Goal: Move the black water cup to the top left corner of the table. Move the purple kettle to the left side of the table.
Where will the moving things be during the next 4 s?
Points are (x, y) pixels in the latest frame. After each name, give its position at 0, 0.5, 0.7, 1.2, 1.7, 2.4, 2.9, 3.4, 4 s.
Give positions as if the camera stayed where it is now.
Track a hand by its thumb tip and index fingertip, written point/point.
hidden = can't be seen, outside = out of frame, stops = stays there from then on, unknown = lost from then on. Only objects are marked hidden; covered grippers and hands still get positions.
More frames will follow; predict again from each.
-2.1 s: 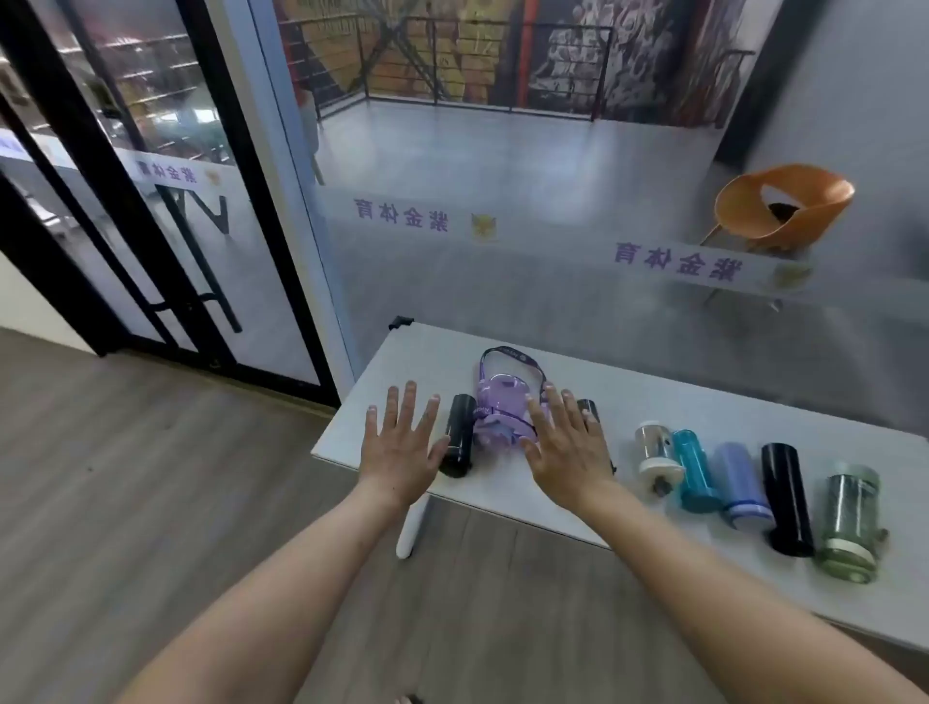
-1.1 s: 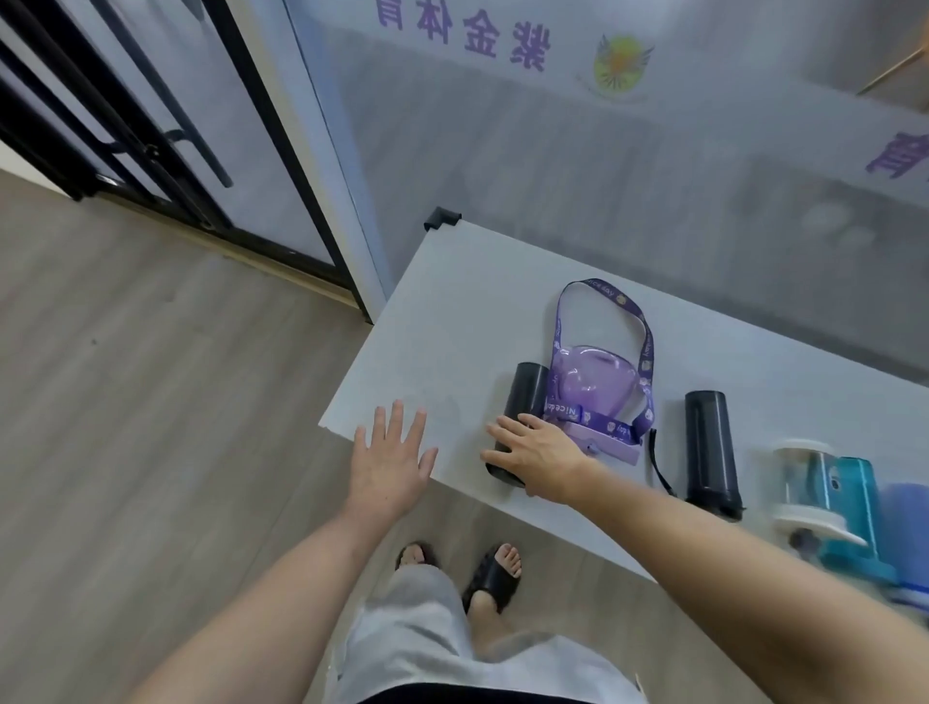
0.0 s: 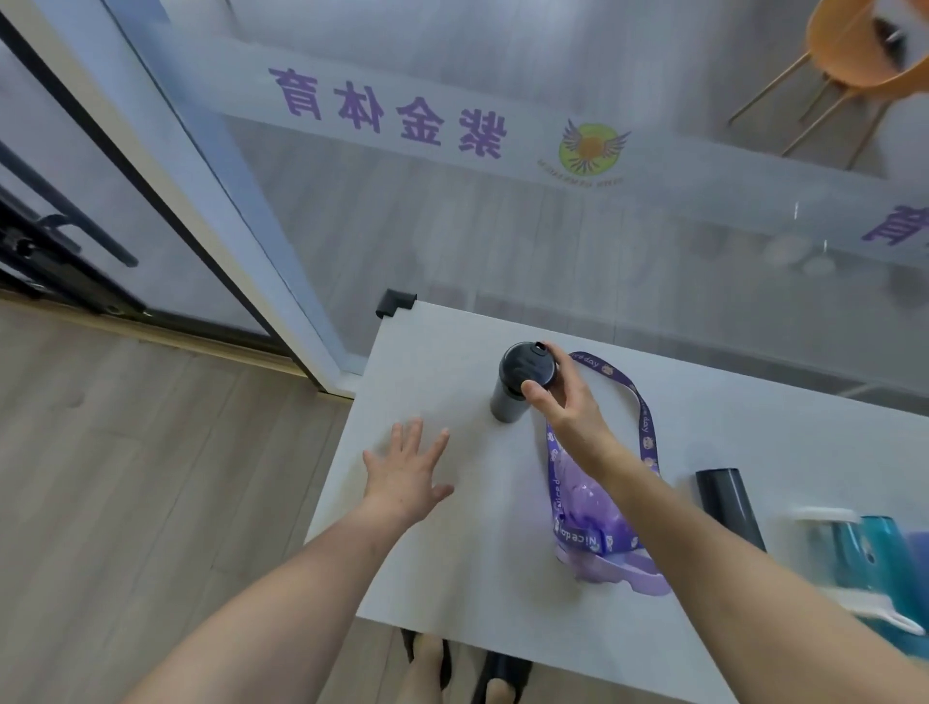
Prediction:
dark gray water bottle with black lid: (520, 382) (514, 360) (490, 328) (477, 303) stops
purple kettle with strap: (598, 520) (598, 520) (598, 520) (598, 520) (598, 520) (598, 520) (598, 468) (609, 446) (614, 441)
left hand: (449, 482)/(442, 426) (447, 501)/(457, 424) (445, 503)/(456, 425) (445, 502)/(455, 425) (447, 500)/(456, 424) (505, 522)/(507, 446) stops
right hand: (525, 386)/(537, 350) (504, 361)/(522, 331) (481, 322)/(502, 297) (466, 292)/(485, 270) (498, 317)/(523, 290) (611, 606)/(592, 512) (621, 515)/(614, 501) (617, 396)/(605, 400) (598, 380)/(587, 370)

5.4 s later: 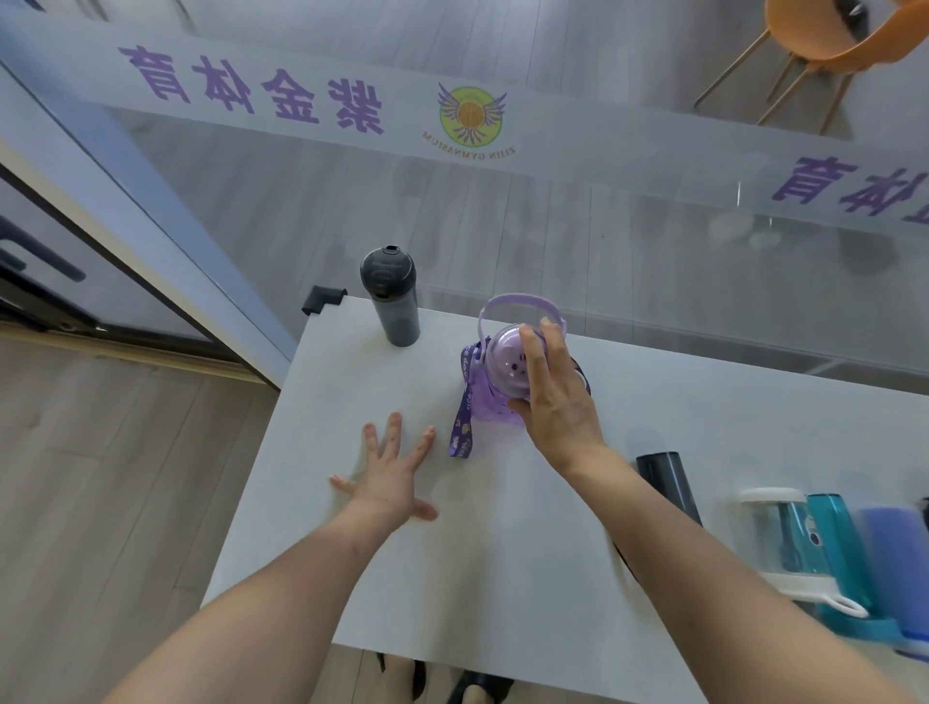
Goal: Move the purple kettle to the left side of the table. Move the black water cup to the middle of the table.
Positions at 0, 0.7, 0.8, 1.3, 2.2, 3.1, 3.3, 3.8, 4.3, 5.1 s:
purple kettle with strap: (511, 375) (507, 339) (507, 339) (509, 340) stops
black water bottle with wrist strap: (669, 486) (669, 486) (669, 486) (669, 486) hidden (766, 558) (801, 557) (852, 501) (871, 503) (727, 382)
left hand: (438, 517)/(431, 427) (439, 515)/(433, 428) (439, 515)/(433, 428) (437, 515)/(433, 428) (437, 515)/(432, 427) (578, 557)/(569, 477) (570, 551)/(567, 475) (570, 552)/(575, 470) (593, 539)/(578, 458) (591, 534)/(583, 447)
right hand: (518, 409)/(521, 336) (517, 368)/(521, 297) (518, 368)/(522, 297) (519, 367)/(522, 298) (515, 374)/(530, 294) (658, 602)/(652, 513) (667, 585)/(663, 514) (702, 404)/(698, 423) (745, 454)/(754, 403) (649, 401)/(673, 364)

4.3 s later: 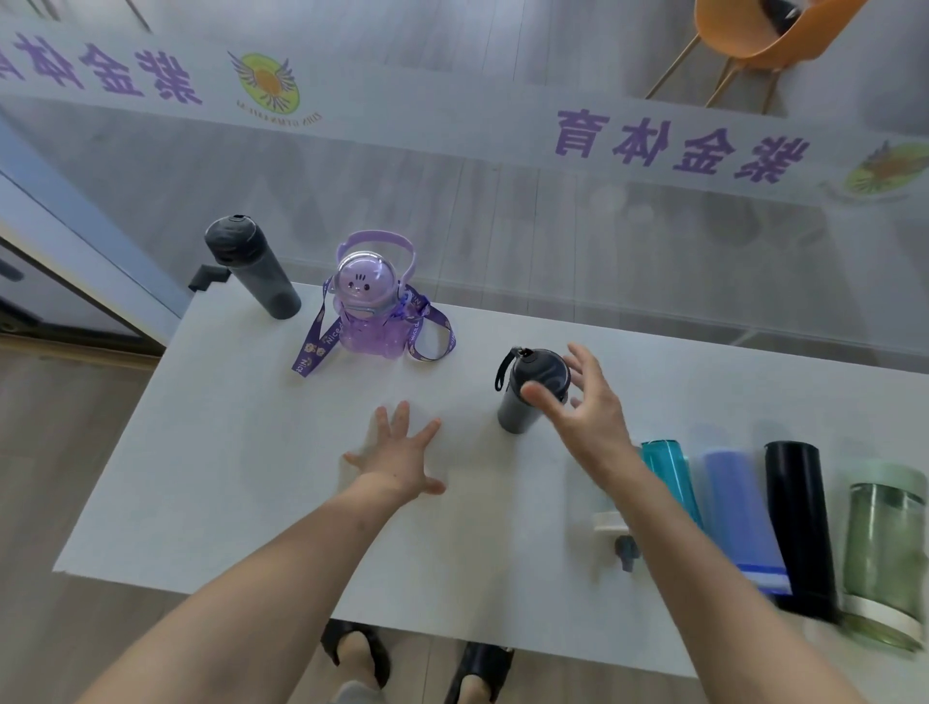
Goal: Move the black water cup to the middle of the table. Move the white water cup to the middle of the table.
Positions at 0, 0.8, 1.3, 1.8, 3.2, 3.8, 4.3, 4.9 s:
black water bottle with wrist strap: (531, 389) (514, 324) (509, 309) stops
white cup with loop lid: (615, 525) (615, 525) (615, 525) (615, 525) (615, 525) (618, 444) (626, 389) (638, 382)
left hand: (443, 489)/(438, 416) (443, 485)/(443, 406) (442, 484)/(444, 405) (442, 484)/(443, 405) (517, 530)/(525, 464) (515, 541)/(530, 469) (546, 516)/(537, 440) (545, 518)/(537, 440)
right hand: (527, 385)/(568, 348) (495, 357)/(515, 321) (494, 341)/(510, 306) (490, 339)/(508, 308) (628, 512)/(629, 477) (619, 447)/(609, 433) (650, 358)/(637, 362) (614, 392)/(663, 363)

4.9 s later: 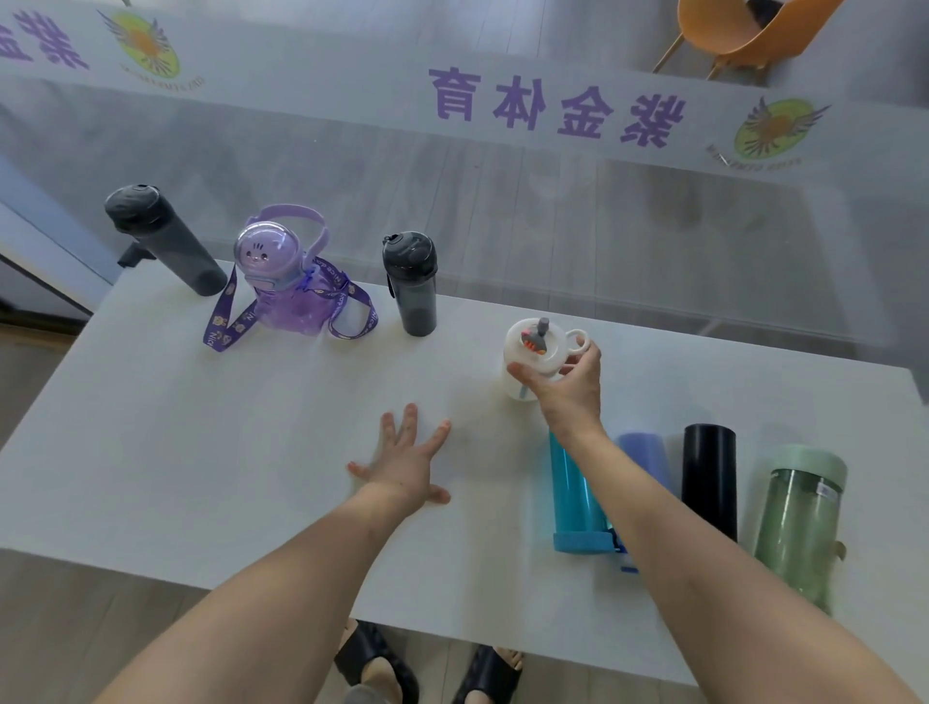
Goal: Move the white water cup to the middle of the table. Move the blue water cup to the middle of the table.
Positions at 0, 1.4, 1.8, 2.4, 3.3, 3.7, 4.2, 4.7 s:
white cup with loop lid: (533, 356) (512, 307) stops
teal blue water cup: (578, 498) (578, 498) (578, 498) (578, 498) (590, 385) (590, 382) (619, 345) (616, 313)
left hand: (448, 498)/(448, 419) (448, 480)/(447, 400) (447, 480)/(446, 399) (446, 481)/(445, 402) (476, 505)/(474, 424) (480, 492)/(475, 423) (524, 464)/(512, 393) (524, 467)/(513, 392)
right hand: (508, 365)/(566, 338) (499, 322)/(522, 285) (499, 320)/(524, 281) (553, 455)/(545, 421) (605, 361)/(593, 365) (588, 398)/(625, 345) (599, 341)/(631, 318) (600, 298)/(639, 286)

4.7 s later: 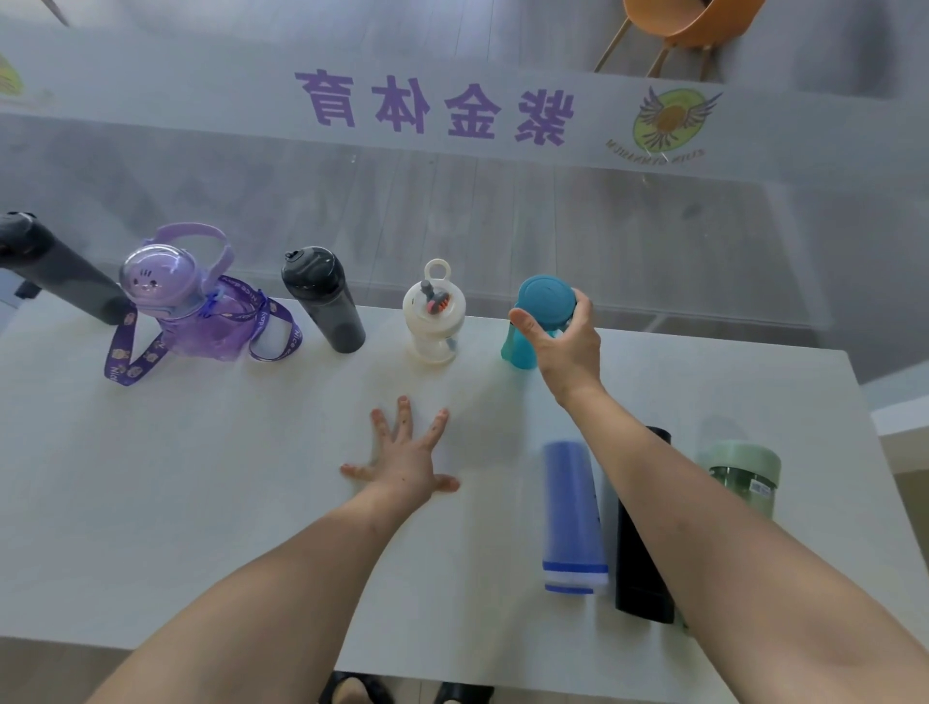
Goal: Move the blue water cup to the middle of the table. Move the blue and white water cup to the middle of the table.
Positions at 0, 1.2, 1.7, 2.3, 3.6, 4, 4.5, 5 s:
blue and white water cup: (573, 515) (573, 515) (573, 515) (539, 553) (653, 424) (671, 420) (688, 340) (673, 330)
left hand: (458, 484)/(445, 406) (458, 486)/(443, 406) (458, 484)/(443, 406) (454, 485)/(443, 411) (530, 520)/(511, 454) (545, 525)/(525, 456) (558, 509)/(544, 438) (557, 509)/(546, 439)
right hand: (514, 306)/(559, 289) (506, 305)/(560, 296) (505, 305)/(560, 297) (542, 506)/(555, 468) (612, 379)/(607, 367) (594, 445)/(618, 368) (634, 356)/(664, 305) (635, 346)/(662, 295)

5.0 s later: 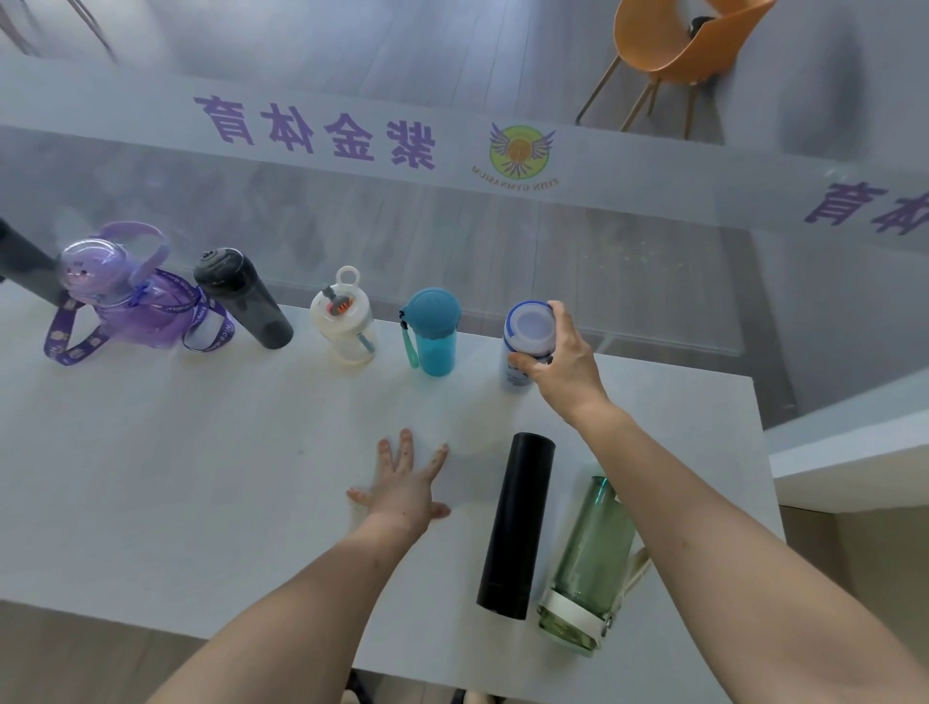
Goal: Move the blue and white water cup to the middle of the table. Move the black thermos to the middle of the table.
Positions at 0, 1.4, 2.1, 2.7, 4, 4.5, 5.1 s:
black thermos: (517, 524) (517, 524) (504, 517) (579, 410) (647, 357) (639, 355) (637, 356)
left hand: (445, 508)/(444, 441) (445, 508)/(444, 441) (447, 507)/(444, 441) (469, 505)/(463, 443) (521, 518)/(523, 439) stops
right hand: (510, 355)/(541, 310) (515, 366)/(574, 301) (514, 508)/(481, 500) (556, 447)/(585, 410) (615, 382)/(648, 358) (608, 381)/(641, 353) (643, 441)/(650, 415)

